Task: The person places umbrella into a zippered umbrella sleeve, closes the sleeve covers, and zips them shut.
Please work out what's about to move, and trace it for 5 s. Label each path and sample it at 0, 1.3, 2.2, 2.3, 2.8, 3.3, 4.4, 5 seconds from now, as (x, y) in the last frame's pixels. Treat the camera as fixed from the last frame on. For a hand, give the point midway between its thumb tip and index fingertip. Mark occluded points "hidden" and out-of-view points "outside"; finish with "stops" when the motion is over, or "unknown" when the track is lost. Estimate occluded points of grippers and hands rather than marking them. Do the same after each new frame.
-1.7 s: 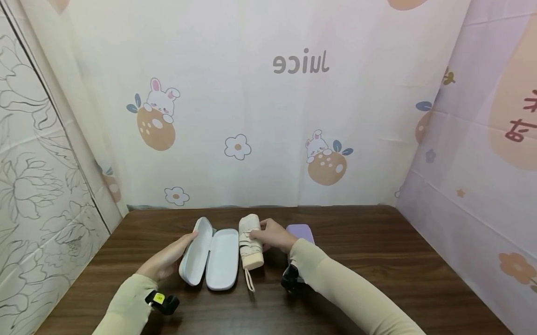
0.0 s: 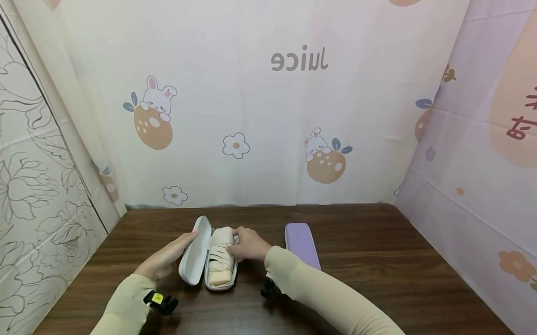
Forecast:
cream zippered umbrella case: (207, 254) (221, 254) (224, 256) (224, 256) (225, 256) (232, 250) (243, 237) (251, 243)
left hand: (205, 235) (228, 241) (234, 247) (234, 248) (234, 248) (235, 244) (232, 234) (239, 234)
right hand: (237, 243) (241, 251) (247, 247) (246, 246) (241, 251) (242, 245) (253, 228) (256, 231)

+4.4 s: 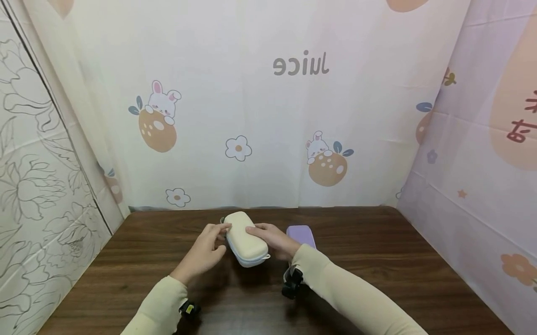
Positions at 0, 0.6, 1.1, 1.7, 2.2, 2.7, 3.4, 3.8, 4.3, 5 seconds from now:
cream zippered umbrella case: (245, 238) (253, 244) (254, 245) (248, 234) (246, 226) (248, 225) (249, 222) (249, 221) (254, 219) (255, 219)
left hand: (235, 236) (242, 235) (242, 237) (230, 233) (228, 227) (231, 227) (231, 225) (231, 223) (242, 222) (249, 224)
right hand: (255, 229) (258, 233) (260, 232) (279, 220) (286, 223) (285, 219) stops

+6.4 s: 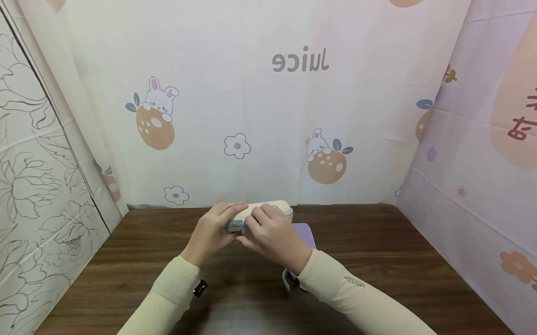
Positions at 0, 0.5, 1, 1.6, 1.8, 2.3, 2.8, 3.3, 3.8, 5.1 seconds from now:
left hand: (253, 219) (253, 219) (249, 218) (249, 218) (248, 218) (248, 218) (248, 218) (246, 216) stops
right hand: (254, 232) (256, 227) (256, 228) (260, 227) (260, 226) (263, 226) (268, 226) (275, 222) (280, 221) (291, 220)

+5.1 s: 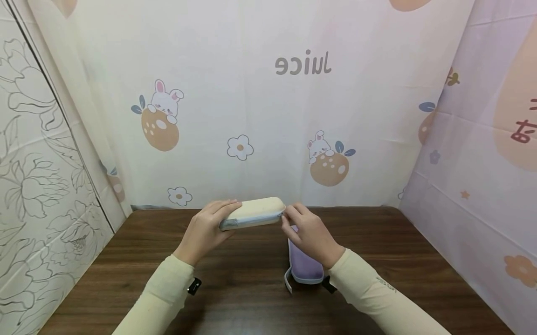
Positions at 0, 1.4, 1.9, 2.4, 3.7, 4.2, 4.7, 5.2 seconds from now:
cream zippered umbrella case: (252, 213) (252, 213) (253, 213) (258, 220) (257, 224) (256, 222) (253, 220) (251, 217)
left hand: (245, 219) (245, 219) (246, 220) (252, 222) (267, 223) (266, 221) (263, 218) (261, 215)
right hand: (294, 222) (301, 216) (296, 213) (283, 220) (271, 229) (271, 228) (267, 233) (262, 238)

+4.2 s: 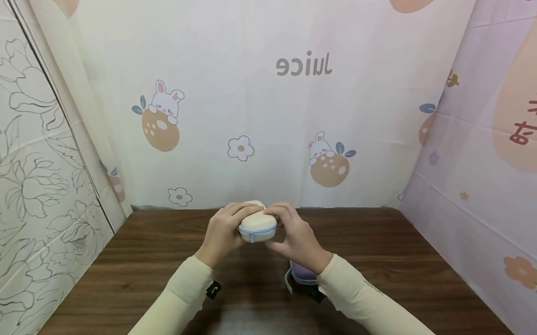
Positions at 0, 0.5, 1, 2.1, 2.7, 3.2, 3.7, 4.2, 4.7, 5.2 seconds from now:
cream zippered umbrella case: (257, 222) (254, 219) (252, 217) (253, 216) (252, 214) stops
left hand: (267, 221) (264, 218) (262, 215) (262, 214) (260, 212) (258, 212) stops
right hand: (272, 228) (268, 233) (264, 237) (271, 232) (272, 229) (278, 228) (276, 227) (278, 223) stops

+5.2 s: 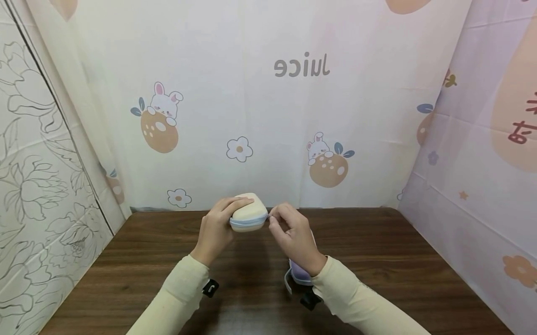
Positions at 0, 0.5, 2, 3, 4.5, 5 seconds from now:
cream zippered umbrella case: (248, 212) (247, 212) (253, 216) (253, 214) (261, 209) (261, 209)
right hand: (280, 223) (276, 214) (281, 219) (263, 221) (244, 222) (246, 222)

